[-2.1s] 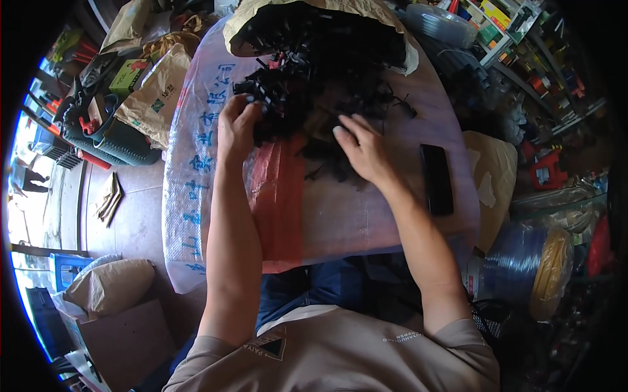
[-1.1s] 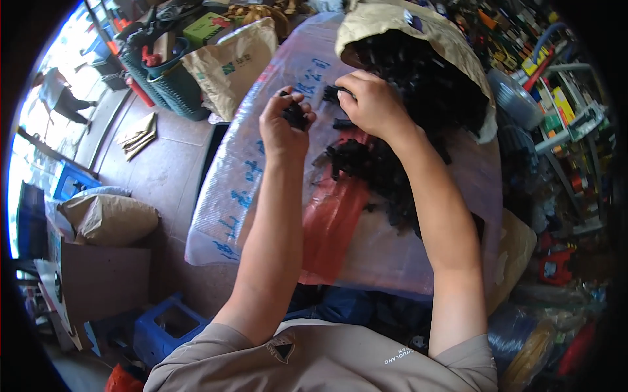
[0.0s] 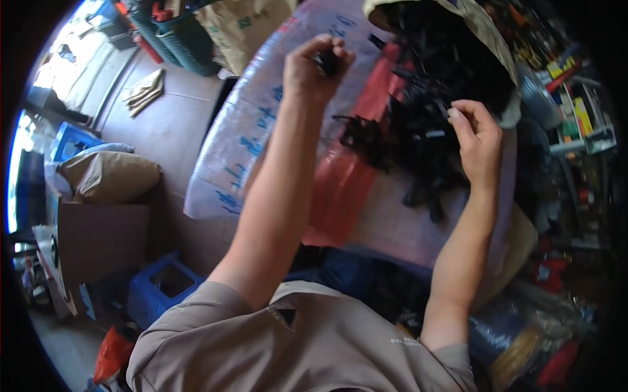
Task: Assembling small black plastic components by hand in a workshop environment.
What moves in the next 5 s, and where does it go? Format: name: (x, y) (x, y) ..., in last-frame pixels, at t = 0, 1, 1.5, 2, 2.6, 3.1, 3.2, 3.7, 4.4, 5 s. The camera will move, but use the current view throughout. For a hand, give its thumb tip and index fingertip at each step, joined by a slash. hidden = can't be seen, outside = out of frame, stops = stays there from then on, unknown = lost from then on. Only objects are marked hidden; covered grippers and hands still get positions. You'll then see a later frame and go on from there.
handful of black plastic parts: (327, 62) (390, 103) (422, 130) (407, 114) (398, 114) (391, 113) (390, 113) (379, 98) (417, 128) (418, 126)
small black plastic clip: (443, 110) (439, 116) (439, 133) (426, 131) (445, 117) (438, 123) hidden hidden hidden hidden
small black plastic clip: hidden hidden hidden hidden hidden hidden hidden (449, 118) (445, 132) (443, 129)
left hand: (323, 40)/(326, 39) (432, 125)/(425, 115) (434, 143)/(434, 125) (426, 100)/(441, 102) (442, 126)/(442, 123) (433, 120)/(433, 113) (410, 88)/(415, 87) (390, 78)/(393, 75) (438, 130)/(437, 123) (438, 132)/(437, 129)
right hand: (448, 111)/(447, 106) (437, 130)/(441, 124) (441, 142)/(438, 144) (437, 134)/(434, 128) (449, 127)/(445, 126) (441, 127)/(438, 125) (420, 139)/(424, 127) (452, 126)/(455, 121) (456, 128)/(445, 125) (448, 136)/(443, 125)

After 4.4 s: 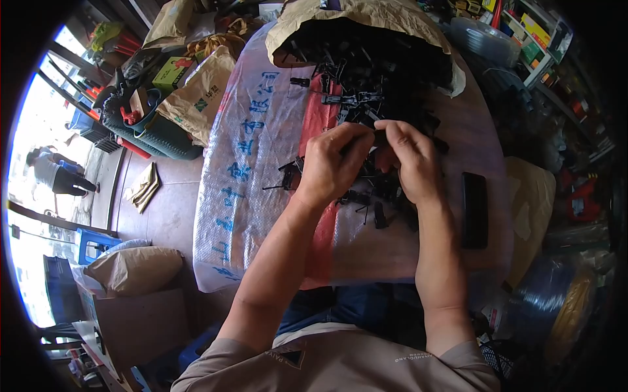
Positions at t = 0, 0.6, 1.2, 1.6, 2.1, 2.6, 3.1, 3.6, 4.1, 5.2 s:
handful of black plastic parts: (349, 149) (351, 145) (361, 148) (367, 150) (250, 126) hidden hidden hidden hidden hidden
small black plastic clip: (379, 137) (377, 135) (379, 136) (386, 152) hidden hidden hidden hidden hidden hidden
small black plastic clip: hidden hidden hidden hidden hidden (328, 155) (367, 126) (370, 121) (376, 122) (368, 155)
left hand: (369, 141)/(369, 132) (372, 141)/(372, 138) (367, 135)/(372, 139) (379, 162)/(372, 151) (244, 119)/(249, 109) (269, 126)/(269, 121) (356, 129)/(367, 141) (371, 144)/(362, 144) (380, 154)/(368, 147) (357, 164)/(362, 147)
right hand: (387, 128)/(378, 129) (386, 139)/(376, 131) (386, 141)/(382, 137) (388, 154)/(382, 153) (352, 166)/(349, 152) (343, 165)/(332, 155) (381, 138)/(375, 126) (390, 131)/(383, 132) (396, 138)/(389, 130) (381, 155)/(380, 150)

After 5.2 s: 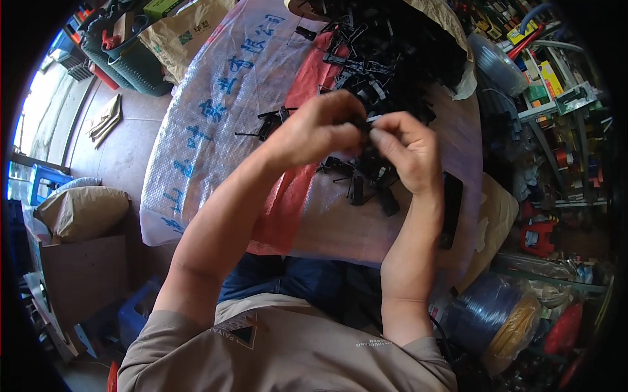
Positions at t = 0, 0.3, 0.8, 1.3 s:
small black plastic clip: hidden (364, 124) (379, 113) (373, 118)
left hand: (352, 132)/(360, 116) (334, 91)/(335, 91) (372, 134)/(369, 122) (368, 127)/(366, 119)
right hand: (379, 131)/(378, 125) (379, 118)/(382, 116) (383, 119)/(389, 104) (378, 122)/(379, 115)

